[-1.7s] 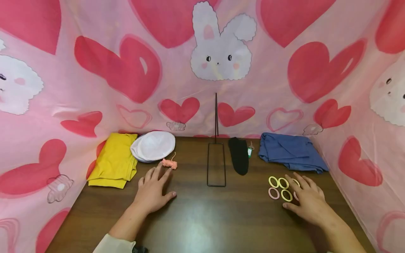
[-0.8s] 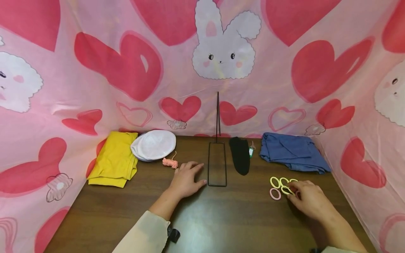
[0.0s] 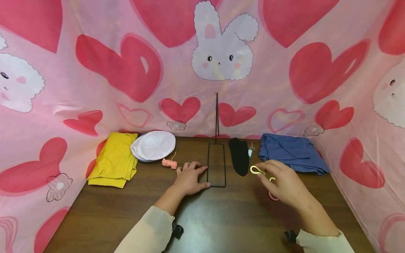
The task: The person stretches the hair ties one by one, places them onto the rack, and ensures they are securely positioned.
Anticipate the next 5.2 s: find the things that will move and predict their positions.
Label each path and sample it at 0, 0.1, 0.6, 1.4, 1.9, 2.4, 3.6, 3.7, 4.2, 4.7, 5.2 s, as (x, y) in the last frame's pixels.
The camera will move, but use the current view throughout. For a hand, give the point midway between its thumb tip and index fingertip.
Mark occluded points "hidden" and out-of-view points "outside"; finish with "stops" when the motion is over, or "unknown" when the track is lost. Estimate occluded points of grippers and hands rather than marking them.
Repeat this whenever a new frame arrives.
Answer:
yellow hair tie: (257, 170) (253, 167) (238, 152) (221, 137) (221, 131) (220, 120) (214, 100) stops
right hand: (259, 173) (255, 171) (240, 156) (222, 139) (221, 133) (221, 121) (221, 102) (222, 106) (234, 127) (247, 155) (262, 174)

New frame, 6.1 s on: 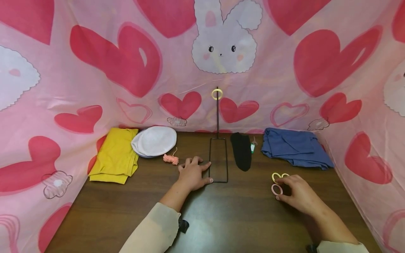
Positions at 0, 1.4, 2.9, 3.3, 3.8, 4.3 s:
pink hair tie: (277, 189) (257, 170) (223, 134) (223, 128) (222, 117) (222, 104)
right hand: (277, 191) (259, 173) (223, 136) (223, 130) (221, 119) (222, 105)

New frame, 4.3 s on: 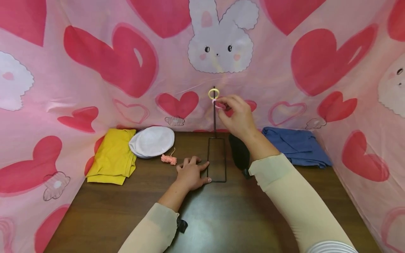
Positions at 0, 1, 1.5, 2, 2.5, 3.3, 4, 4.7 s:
pink hair tie: (219, 104) (214, 94) stops
yellow hair tie: (274, 177) (274, 177) (274, 177) (274, 177) (274, 177) (274, 177) (272, 173) (258, 164)
right hand: (219, 104) (227, 111) (239, 134) (252, 155) (266, 166) (277, 177) (273, 173) (259, 164)

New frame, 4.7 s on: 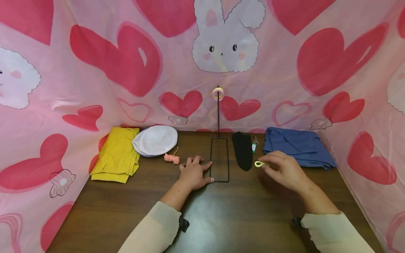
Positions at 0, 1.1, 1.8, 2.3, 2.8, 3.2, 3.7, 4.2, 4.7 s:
yellow hair tie: (261, 164) (238, 145) (225, 133) (224, 128) (222, 113) (221, 102) (219, 98) stops
right hand: (263, 165) (239, 145) (225, 133) (223, 128) (222, 113) (221, 102) (222, 99) (237, 121) (255, 144)

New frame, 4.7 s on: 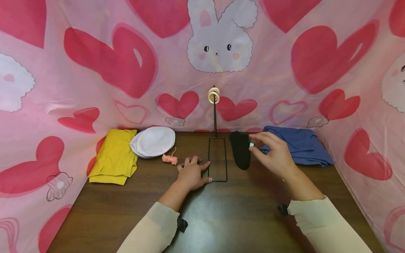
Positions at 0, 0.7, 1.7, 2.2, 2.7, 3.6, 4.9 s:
yellow hair tie: hidden (285, 179) (286, 177) (284, 173) (269, 166) (245, 149) (220, 132)
right hand: (252, 143) (275, 164) (289, 178) (285, 174) (271, 167) (246, 150) (219, 132)

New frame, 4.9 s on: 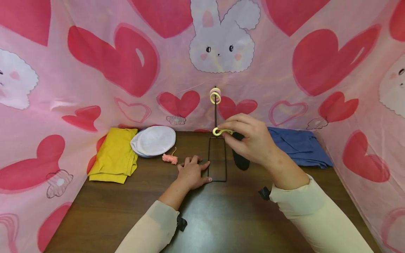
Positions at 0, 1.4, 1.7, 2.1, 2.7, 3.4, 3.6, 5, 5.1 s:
yellow hair tie: (221, 131) (220, 103) (216, 99) stops
right hand: (221, 131) (219, 103) (222, 104) (232, 118) (244, 141) (261, 162) (266, 166) (297, 180) (297, 180)

